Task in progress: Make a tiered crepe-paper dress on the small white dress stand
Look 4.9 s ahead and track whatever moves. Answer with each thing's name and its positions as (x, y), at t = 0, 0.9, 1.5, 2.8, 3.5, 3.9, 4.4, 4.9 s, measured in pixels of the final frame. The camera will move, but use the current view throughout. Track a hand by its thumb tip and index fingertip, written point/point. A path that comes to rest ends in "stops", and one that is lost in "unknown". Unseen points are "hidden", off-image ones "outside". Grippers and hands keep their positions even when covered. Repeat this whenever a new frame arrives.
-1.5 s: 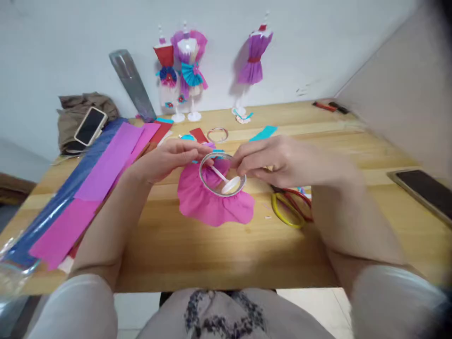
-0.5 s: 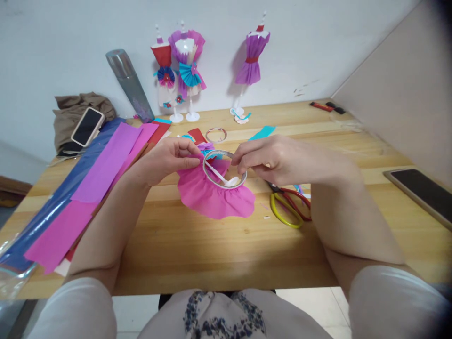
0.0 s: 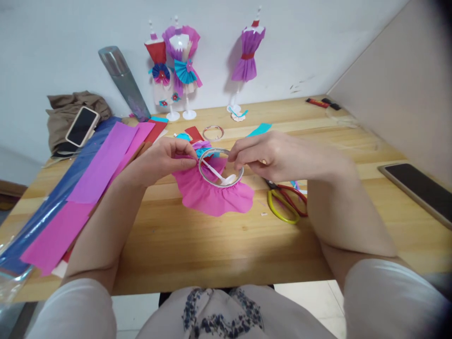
roll of white tape: (221, 168) (222, 158) (215, 158) (240, 145) (212, 128) (179, 105) (179, 109) (181, 113)
pleated pink crepe paper strip: (213, 197) (210, 187) (208, 186) (267, 99) (239, 81) (205, 56) (208, 74) (211, 85)
left hand: (203, 166)/(196, 166) (197, 156)/(187, 157) (197, 150)/(192, 151) unknown
right hand: (244, 161)/(237, 178) (253, 157)/(241, 172) (245, 158)/(236, 173) (245, 156)/(246, 158) (213, 156)/(216, 145) (218, 156)/(210, 141) (217, 138)/(222, 146) (214, 139)/(220, 139)

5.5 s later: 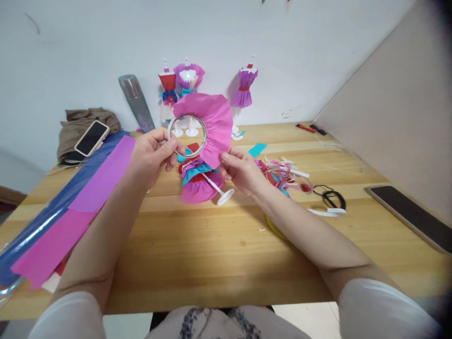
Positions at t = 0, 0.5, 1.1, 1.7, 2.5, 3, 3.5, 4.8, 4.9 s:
pleated pink crepe paper strip: (214, 117) (219, 127) (222, 133) (218, 125) (221, 131) (219, 126) (214, 123) (214, 127) (213, 128)
left hand: (185, 136)/(176, 148) (185, 142)/(178, 151) (187, 146)/(181, 153) (178, 140)/(175, 148) (188, 146)/(183, 153) (183, 142)/(179, 150) (178, 138)/(174, 147) stops
right hand: (218, 154)/(224, 159) (220, 154)/(231, 158) (215, 165)/(228, 165) (216, 160)/(224, 161) (210, 165)/(221, 167) (208, 165)/(215, 168) (209, 168)/(213, 168) (216, 156)/(225, 164) (218, 155)/(226, 165)

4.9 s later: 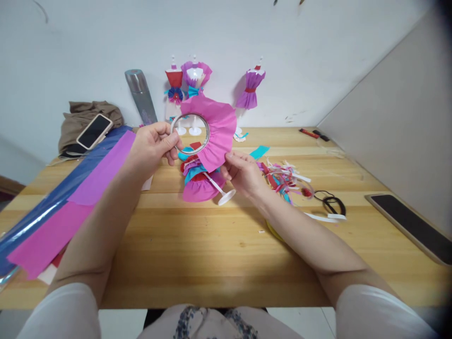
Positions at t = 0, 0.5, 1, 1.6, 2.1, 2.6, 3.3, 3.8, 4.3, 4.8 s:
roll of white tape: (190, 134) (194, 138) (189, 137) (189, 139) (192, 144) (189, 144) (194, 146) (188, 145) stops
pleated pink crepe paper strip: (220, 126) (223, 132) (217, 130) (217, 135) (220, 145) (216, 143) (221, 148) (215, 145) (214, 147) (214, 151)
left hand: (182, 136)/(177, 143) (187, 141)/(182, 148) (182, 139)/(179, 147) (182, 141)/(178, 148) (183, 144)/(180, 153) (182, 144)/(179, 153) (188, 147)/(181, 155) (182, 144)/(178, 153) (184, 145)/(178, 154) (185, 148)/(177, 155)
right hand: (222, 154)/(229, 165) (221, 154)/(228, 161) (223, 153)/(228, 161) (224, 152)/(227, 158) (222, 155)/(231, 157) (220, 155)/(227, 158) (221, 163)/(232, 162) (218, 157)/(222, 159) stops

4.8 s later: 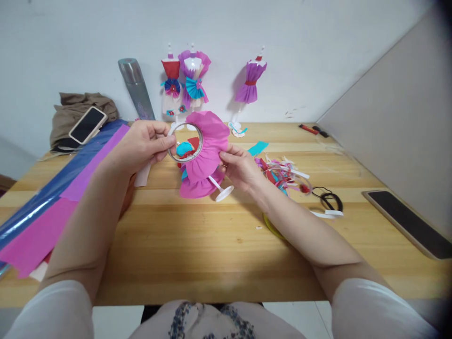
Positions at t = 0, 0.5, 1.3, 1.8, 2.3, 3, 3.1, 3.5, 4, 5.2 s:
pleated pink crepe paper strip: (212, 146) (212, 144) (212, 143) (201, 146) (208, 155) (207, 153) (206, 152) (206, 156) stops
right hand: (216, 155)/(220, 152) (217, 150)/(222, 155) (219, 151)/(226, 155) (218, 152)/(222, 151) (214, 154)/(220, 157) (214, 157)/(220, 162) (214, 157)/(217, 164) (211, 158)/(217, 161) stops

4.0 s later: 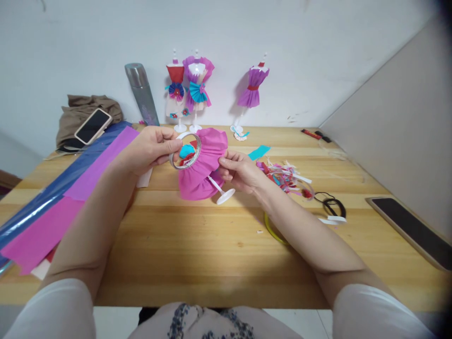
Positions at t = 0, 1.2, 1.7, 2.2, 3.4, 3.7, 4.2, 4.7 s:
roll of white tape: (185, 150) (183, 150) (183, 150) (191, 164) (187, 167) (186, 167) (192, 170) (195, 172)
pleated pink crepe paper strip: (209, 158) (209, 158) (208, 159) (212, 175) (209, 179) (208, 179) (210, 182) (211, 186)
left hand: (189, 144)/(174, 155) (187, 136)/(175, 150) (184, 135)/(175, 149) (198, 150)/(185, 162) (193, 160)/(177, 169) (194, 163)/(177, 169) (203, 167)/(183, 173) (204, 159)/(189, 171)
right hand: (216, 162)/(222, 164) (213, 163)/(219, 162) (217, 156)/(225, 160) (220, 153)/(223, 153) (225, 149)/(228, 160) (225, 150)/(227, 158) (212, 165)/(214, 166) (210, 171)/(209, 166)

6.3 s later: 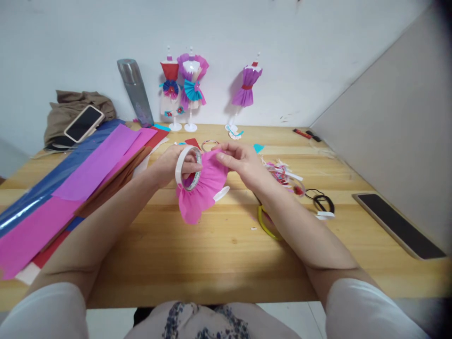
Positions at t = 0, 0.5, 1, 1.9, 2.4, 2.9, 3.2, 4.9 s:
roll of white tape: (189, 168) (185, 167) (183, 163) (180, 160) (186, 164) (185, 161) (182, 159) (167, 157)
pleated pink crepe paper strip: (206, 184) (202, 182) (200, 176) (199, 174) (202, 179) (201, 176) (200, 174) (194, 174)
left hand: (207, 172)/(192, 167) (206, 168)/(188, 170) (201, 165)/(185, 163) (197, 160)/(186, 160) (204, 164)/(190, 164) (202, 162)/(188, 163) (200, 161)/(187, 158) (196, 154)/(182, 151)
right hand: (210, 158)/(212, 157) (213, 152)/(222, 162) (216, 149)/(225, 158) (205, 165)/(214, 170) (202, 168)/(201, 162) (204, 168)/(209, 166) (206, 166)/(213, 166) (202, 178)/(208, 177)

